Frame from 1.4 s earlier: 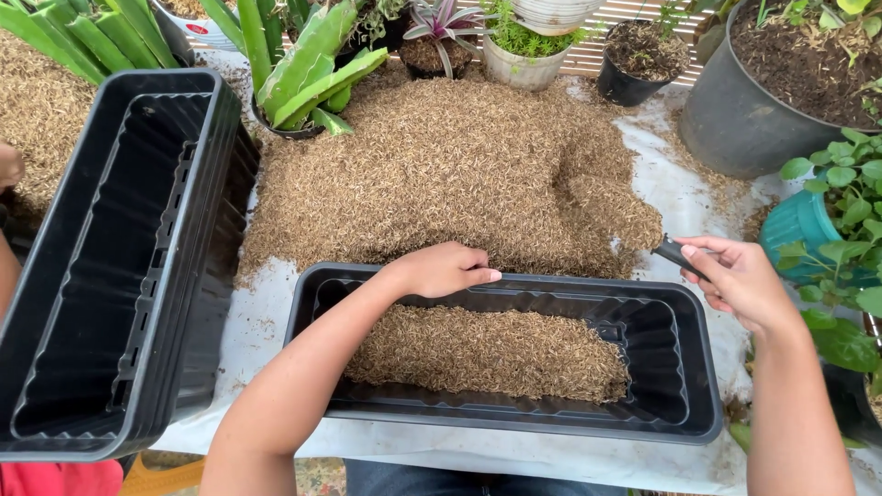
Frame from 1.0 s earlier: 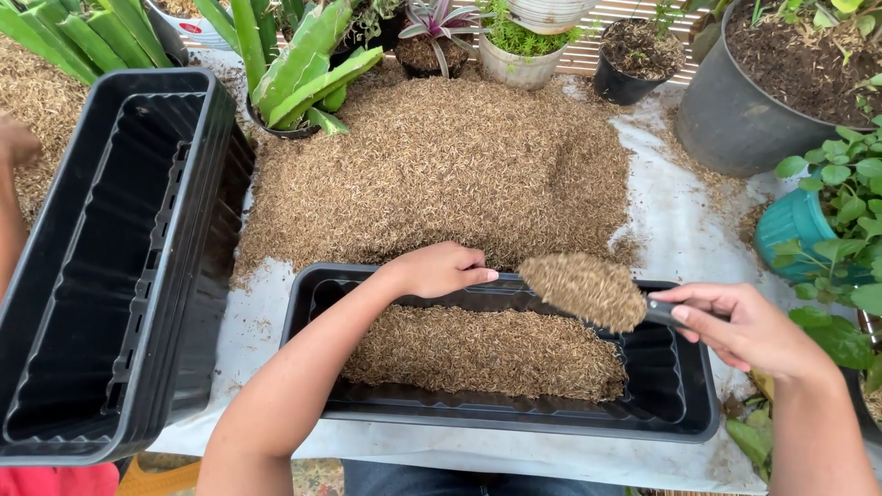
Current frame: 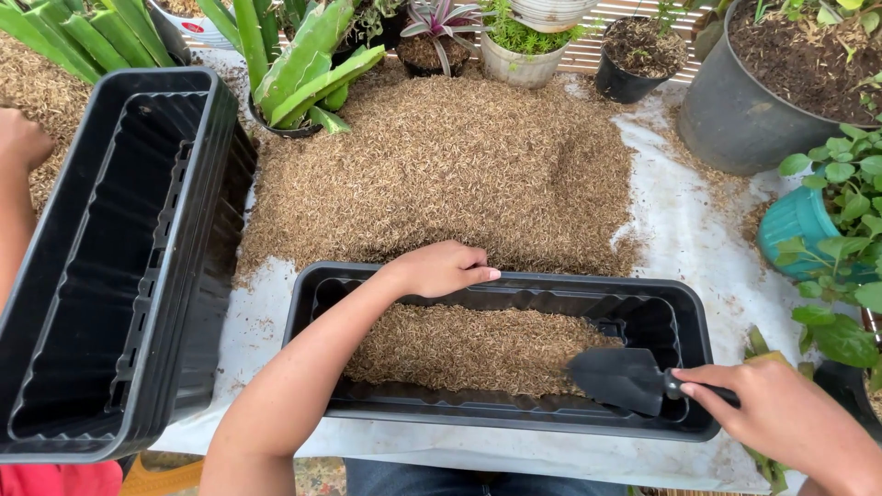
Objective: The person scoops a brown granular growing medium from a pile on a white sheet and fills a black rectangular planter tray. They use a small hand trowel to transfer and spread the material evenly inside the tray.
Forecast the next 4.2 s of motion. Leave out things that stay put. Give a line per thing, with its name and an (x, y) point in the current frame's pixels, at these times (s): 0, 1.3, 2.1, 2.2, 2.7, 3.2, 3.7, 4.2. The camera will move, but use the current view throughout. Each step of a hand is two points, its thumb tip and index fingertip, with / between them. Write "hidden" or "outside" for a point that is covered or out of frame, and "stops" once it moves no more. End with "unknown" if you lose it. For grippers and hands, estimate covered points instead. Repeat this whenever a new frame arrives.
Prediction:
black hand trowel: (648, 382) (673, 370) (665, 355) (665, 355) (667, 350) (708, 240) (646, 215) (611, 226)
right hand: (690, 395)/(673, 378) (711, 400)/(702, 378) (702, 395)/(691, 369) (703, 392)/(691, 367) (705, 390)/(696, 361) (736, 283)/(746, 271) (649, 239)/(657, 232) (615, 243)/(616, 233)

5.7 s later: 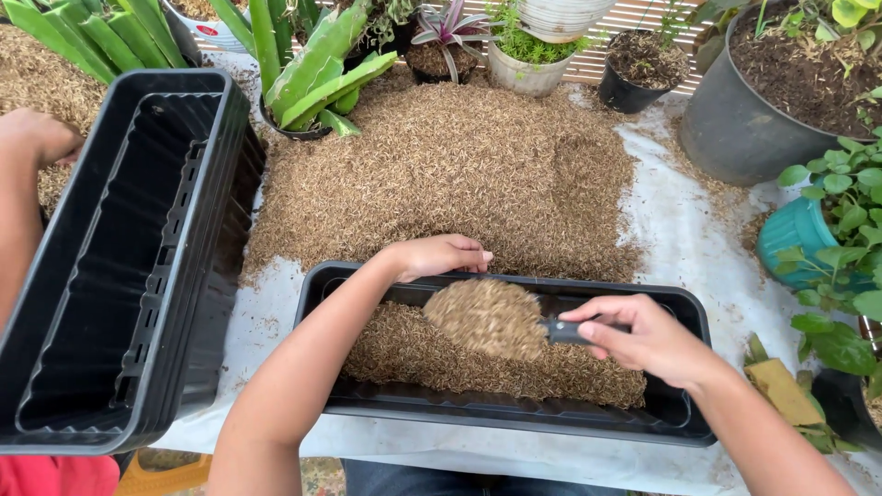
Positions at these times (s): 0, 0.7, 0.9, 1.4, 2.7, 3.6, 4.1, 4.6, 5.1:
black hand trowel: (531, 328) (432, 329) (433, 333) (431, 352) (431, 363) (474, 336) (472, 357) (506, 356) (481, 327)
right hand: (579, 330)/(558, 325) (460, 351)/(453, 325) (467, 351)/(456, 330) (464, 361)/(466, 352) (471, 361)/(462, 367) (508, 331)/(494, 329) (505, 342)/(502, 353) (535, 333)/(537, 348) (516, 322)/(509, 332)

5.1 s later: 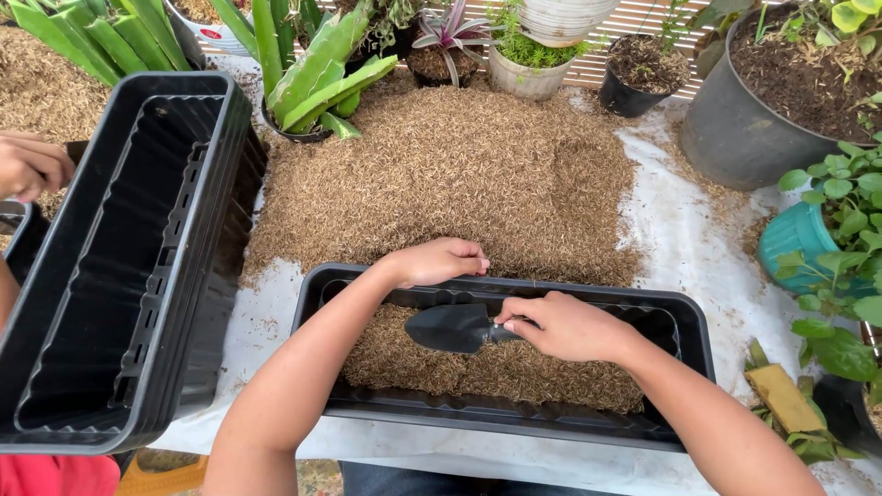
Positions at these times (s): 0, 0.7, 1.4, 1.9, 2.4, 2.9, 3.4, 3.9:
black hand trowel: (478, 329) (501, 359) (535, 345) (724, 270) (683, 305) (654, 285) (622, 261) (603, 245)
right hand: (513, 325)/(507, 334) (530, 343)/(522, 352) (573, 342)/(561, 342) (776, 299)/(767, 283) (710, 326)/(700, 323) (681, 320)/(669, 312) (626, 271)/(628, 260) (605, 250)/(607, 240)

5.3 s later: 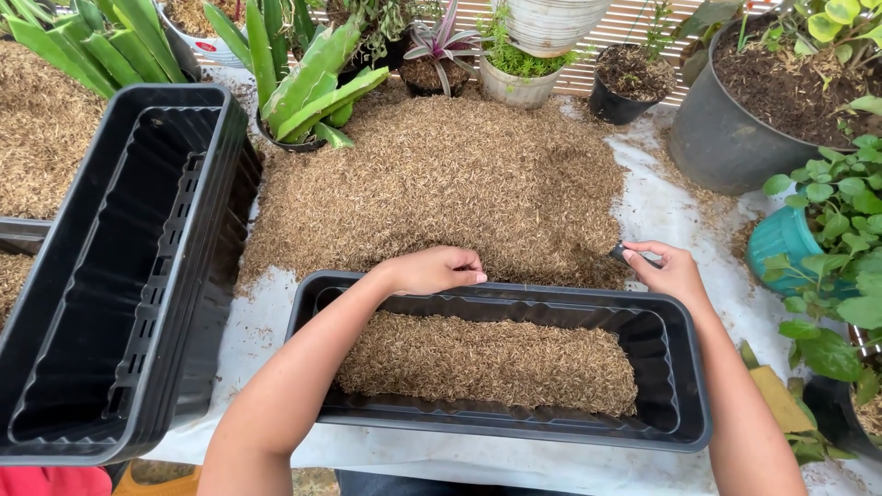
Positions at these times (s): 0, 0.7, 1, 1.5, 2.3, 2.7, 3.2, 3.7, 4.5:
black hand trowel: (611, 249) (621, 243) (586, 309) (525, 342) (518, 364) (499, 352) (505, 381) (585, 373) (555, 354)
right hand: (630, 256)/(625, 246) (646, 251)/(635, 239) (618, 321)/(602, 304) (561, 369)/(553, 349) (559, 373)/(548, 362) (537, 355)/(531, 358) (543, 385)/(529, 379) (621, 374)/(610, 377) (592, 364)/(576, 361)

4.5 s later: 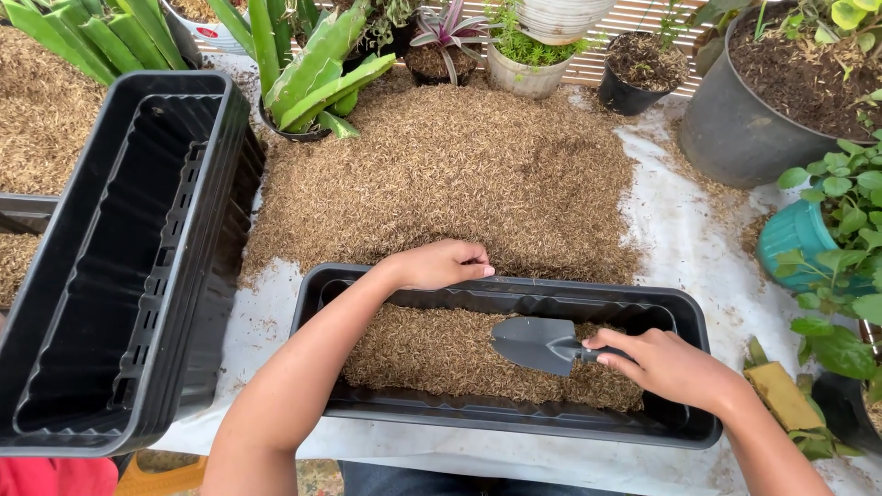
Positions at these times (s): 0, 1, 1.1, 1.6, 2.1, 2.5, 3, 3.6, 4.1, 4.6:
black hand trowel: (564, 347) (647, 339) (680, 324) (703, 313) (669, 295) (630, 273) (590, 246) (595, 248) (613, 251) (635, 238)
right hand: (601, 357)/(585, 354) (707, 370)/(678, 340) (744, 358)/(723, 325) (740, 332)/(735, 328) (703, 320)/(693, 329) (655, 306)/(642, 288) (595, 249)/(596, 243) (602, 251)/(600, 243) (631, 256)/(624, 250) (664, 241)/(655, 241)

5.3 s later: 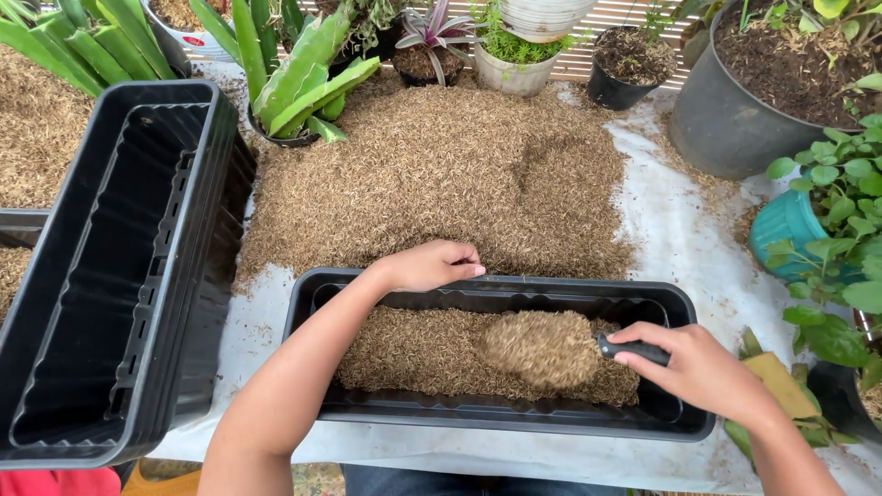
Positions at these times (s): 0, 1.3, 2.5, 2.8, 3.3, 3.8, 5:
black hand trowel: (587, 349) (548, 364) (634, 367) (646, 363) (594, 373) (686, 356) (589, 353)
right hand: (621, 361)/(606, 347) (587, 380)/(576, 362) (677, 372)/(671, 380) (687, 378)/(680, 372) (631, 386)/(621, 373) (727, 377)/(725, 357) (630, 375)/(617, 353)

